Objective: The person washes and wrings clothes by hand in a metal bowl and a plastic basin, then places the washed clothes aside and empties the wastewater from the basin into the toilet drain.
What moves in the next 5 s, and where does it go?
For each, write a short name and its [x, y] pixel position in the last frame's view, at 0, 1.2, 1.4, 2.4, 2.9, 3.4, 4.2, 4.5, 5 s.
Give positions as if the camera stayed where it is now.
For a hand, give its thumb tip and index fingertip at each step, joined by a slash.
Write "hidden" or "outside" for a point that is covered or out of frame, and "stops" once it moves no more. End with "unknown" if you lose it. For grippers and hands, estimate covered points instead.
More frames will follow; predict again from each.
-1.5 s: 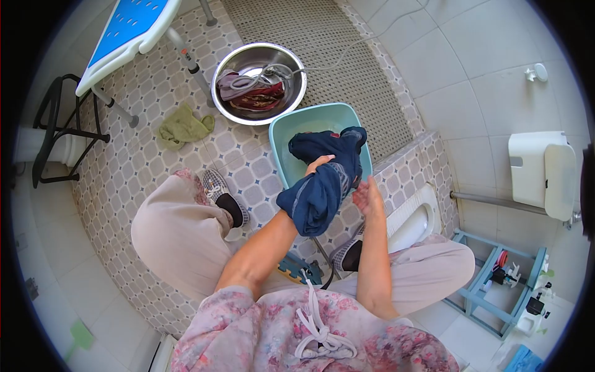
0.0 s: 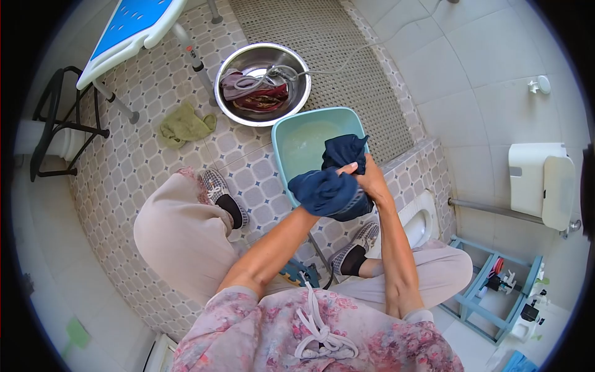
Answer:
navy blue garment: [335, 183] [341, 183] [342, 185] [340, 191] [354, 196] [347, 205] [341, 195] [349, 194] [359, 208]
left hand: [349, 168]/[346, 168] [354, 173]/[358, 176] [354, 180]/[355, 180] [365, 180]/[369, 182] [387, 192]/[392, 181] [376, 198]/[376, 190] [370, 181]/[370, 173] [385, 171]/[391, 169] [399, 197]/[403, 196]
right hand: [351, 171]/[357, 157] [391, 153]/[377, 143] [366, 152]/[368, 138] [389, 151]/[373, 147] [395, 153]/[369, 145] [347, 164]/[355, 166] [348, 139]/[354, 138] [402, 122]/[376, 119] [395, 157]/[372, 145]

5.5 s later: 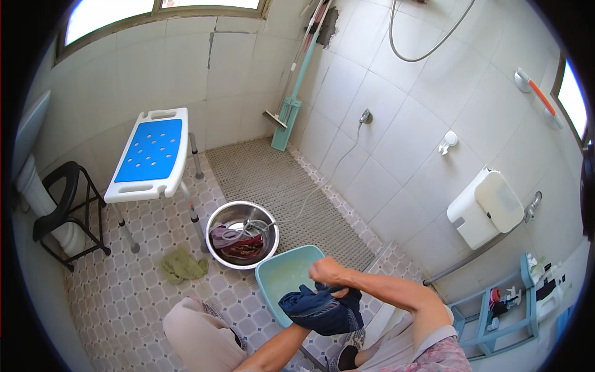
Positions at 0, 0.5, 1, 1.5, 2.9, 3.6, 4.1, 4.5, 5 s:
navy blue garment: [324, 310] [316, 308] [324, 309] [321, 313] [319, 307] [301, 299] [305, 289] [297, 285] [307, 276]
left hand: [344, 295]/[343, 287] [335, 291]/[336, 281] [347, 298]/[349, 291] [336, 299]/[339, 293] [321, 289]/[329, 289] [292, 287]/[303, 287] [292, 276]/[305, 275] [278, 276]/[295, 268] [281, 266]/[291, 259]
right hand: [310, 272]/[312, 275] [295, 274]/[300, 276] [317, 289]/[312, 283] [305, 284]/[311, 283] [309, 333]/[277, 305] [297, 331]/[292, 327] [328, 325]/[315, 321] [322, 320]/[312, 308] [348, 276]/[351, 268]

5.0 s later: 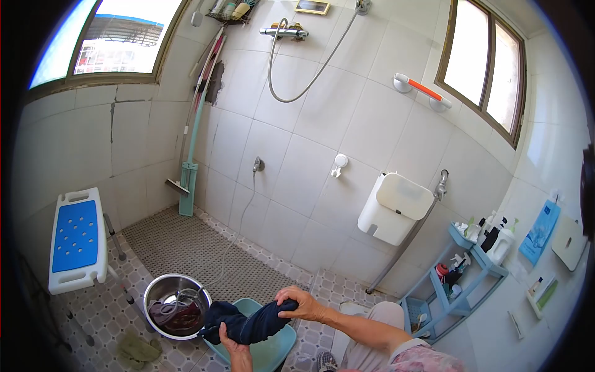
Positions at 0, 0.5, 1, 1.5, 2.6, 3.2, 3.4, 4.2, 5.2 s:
navy blue garment: [246, 325] [246, 310] [246, 304] [255, 301] [286, 332] [276, 342] [277, 342] [244, 305] [275, 296]
left hand: [221, 324]/[228, 315] [240, 313]/[233, 302] [251, 315]/[237, 300] [265, 316]/[252, 300] [288, 340]/[290, 320] [277, 351]/[288, 336] [280, 349]/[292, 330] [241, 307]/[233, 293] [253, 300]/[256, 303]
right hand: [280, 313]/[280, 305] [292, 298]/[289, 295] [283, 301]/[280, 307] [272, 305]/[266, 309] [241, 310]/[236, 311] [230, 323]/[227, 323] [232, 325]/[228, 325] [268, 311]/[262, 313] [284, 301]/[269, 279]

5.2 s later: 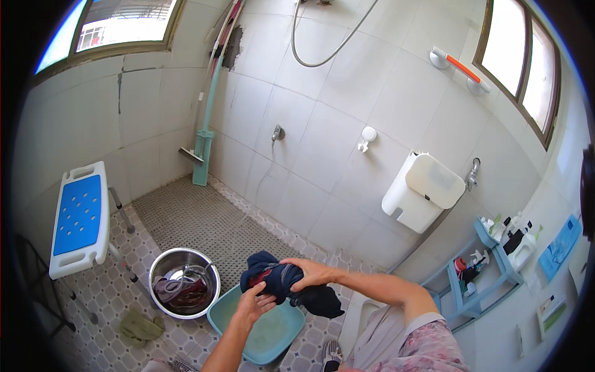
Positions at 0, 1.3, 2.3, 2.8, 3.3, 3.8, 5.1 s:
navy blue garment: [286, 282] [339, 276] [347, 276] stops
teal plastic basin: [257, 324] [249, 329] [251, 328] [293, 301] [339, 321] [359, 336] [394, 339]
left hand: [262, 284]/[265, 287] [225, 333]/[215, 330] [224, 330]/[220, 326] [276, 285]/[275, 283] [347, 290]/[344, 287] [387, 302]/[382, 294] [280, 310]/[280, 310]
right hand: [295, 290]/[281, 263] [340, 292]/[345, 273] [291, 305]/[293, 304] [345, 303]/[348, 304] [376, 330]/[376, 331] [372, 348]/[374, 349] [390, 343]/[372, 349]

